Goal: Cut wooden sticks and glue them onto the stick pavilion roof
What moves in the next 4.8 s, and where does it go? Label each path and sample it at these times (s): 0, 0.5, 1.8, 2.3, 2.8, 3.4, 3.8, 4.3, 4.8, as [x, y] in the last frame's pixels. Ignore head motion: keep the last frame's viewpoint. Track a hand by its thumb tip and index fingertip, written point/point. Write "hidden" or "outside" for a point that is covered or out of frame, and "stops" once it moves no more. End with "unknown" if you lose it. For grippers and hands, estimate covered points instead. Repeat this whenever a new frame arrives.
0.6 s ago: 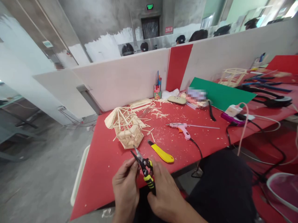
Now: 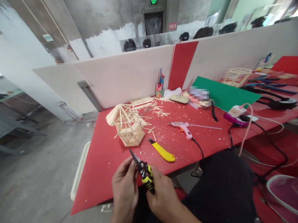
yellow and black snips: [143, 170] [176, 144] stops
thin wooden stick: [136, 160] [136, 152] [117, 124] [118, 123] stops
left hand: [138, 161]/[133, 158] [137, 152]/[139, 160] [117, 127]/[119, 132] [117, 126]/[120, 132] [117, 126]/[121, 132] [118, 125]/[121, 132] [118, 124]/[121, 131] [119, 125]/[121, 130] [120, 125]/[122, 129]
right hand: [153, 191]/[146, 170] [180, 153]/[184, 140] [121, 124]/[115, 116] [120, 124]/[115, 115] [122, 124]/[116, 115] stops

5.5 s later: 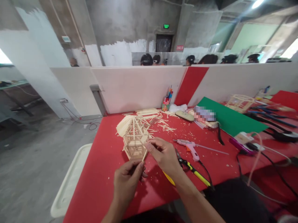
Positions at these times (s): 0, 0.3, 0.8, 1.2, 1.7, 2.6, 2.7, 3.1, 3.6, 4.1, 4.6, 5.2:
yellow utility knife: [169, 178] [169, 178] [166, 169] [176, 184] [178, 185] [178, 187] [176, 186] [174, 185] [172, 185] [171, 187] [168, 188] [171, 169]
thin wooden stick: [145, 155] [158, 172] [154, 170] [159, 172] [162, 173] [161, 174] [160, 174] [159, 172] [156, 175] [156, 174] [153, 175] [150, 172]
left hand: [145, 162]/[145, 164] [164, 175]/[163, 181] [157, 172]/[156, 170] [161, 173]/[161, 176] [164, 178]/[166, 179] [164, 178]/[165, 177] [163, 178]/[164, 178] [162, 177]/[163, 183] [159, 179]/[158, 188] [158, 178]/[159, 183] [156, 178]/[157, 184] [151, 175]/[153, 172]
right hand: [147, 144]/[144, 147] [161, 166]/[157, 175] [169, 174]/[166, 163] [176, 192]/[171, 176] [178, 191]/[173, 174] [178, 194]/[172, 177] [177, 193]/[171, 176] [175, 191]/[170, 176] [173, 194]/[170, 176] [173, 193]/[167, 179] [169, 194]/[164, 177] [170, 174]/[172, 163]

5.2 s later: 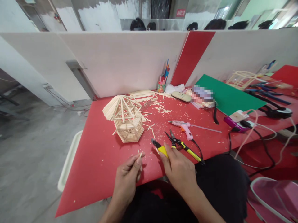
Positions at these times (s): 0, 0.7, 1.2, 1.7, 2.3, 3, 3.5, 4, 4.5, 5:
pink hot glue gun: [183, 127] [183, 127] [183, 127] [183, 127] [183, 127] [183, 127] [182, 125] [180, 123] [145, 94] [135, 102]
thin wooden stick: [141, 155] [121, 135] [116, 119] [116, 119] [117, 118] [118, 118] [120, 112] [120, 113] [114, 120] [116, 120]
left hand: [141, 159]/[144, 155] [121, 142]/[124, 148] [115, 124]/[120, 130] [117, 123]/[121, 129] [118, 122]/[123, 130] [119, 121]/[123, 130] [122, 121]/[125, 125] [122, 121]/[127, 125] [116, 127]/[123, 132] [118, 126]/[125, 131]
right hand: [162, 155]/[164, 145] [121, 120]/[122, 126] [118, 116]/[115, 110] [118, 116]/[114, 109] [119, 115]/[115, 108] [122, 115]/[116, 108] [167, 115]/[165, 111] [183, 129]/[181, 129] [146, 103]/[152, 92] [142, 106]/[142, 97]

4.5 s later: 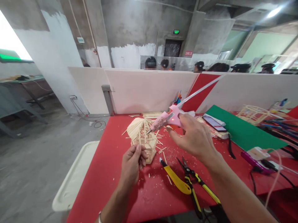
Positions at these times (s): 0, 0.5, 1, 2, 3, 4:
pink hot glue gun: [168, 119] [157, 124] [157, 124] [165, 114] [162, 112] [163, 112]
thin wooden stick: [140, 138] [141, 138] [142, 137] [144, 133] stops
right hand: [171, 127]/[176, 119] [166, 129]/[166, 121] [167, 129]/[165, 122] [170, 122]/[172, 115] [169, 119]/[170, 113] [168, 120]/[170, 113]

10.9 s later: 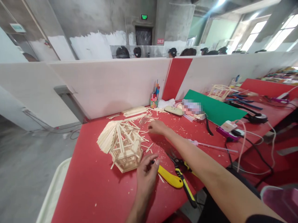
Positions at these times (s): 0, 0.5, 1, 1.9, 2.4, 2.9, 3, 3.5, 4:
thin wooden stick: hidden [139, 125] [145, 159] [113, 158] [115, 156] [115, 153] [115, 153] [116, 152] [117, 151]
right hand: [148, 130]/[148, 127] [144, 130]/[144, 128] [153, 193]/[154, 199] [137, 195]/[134, 199] [135, 194]/[134, 200] [137, 196]/[133, 200] [137, 196]/[133, 200] [139, 197]/[132, 199] [139, 199]/[134, 201]

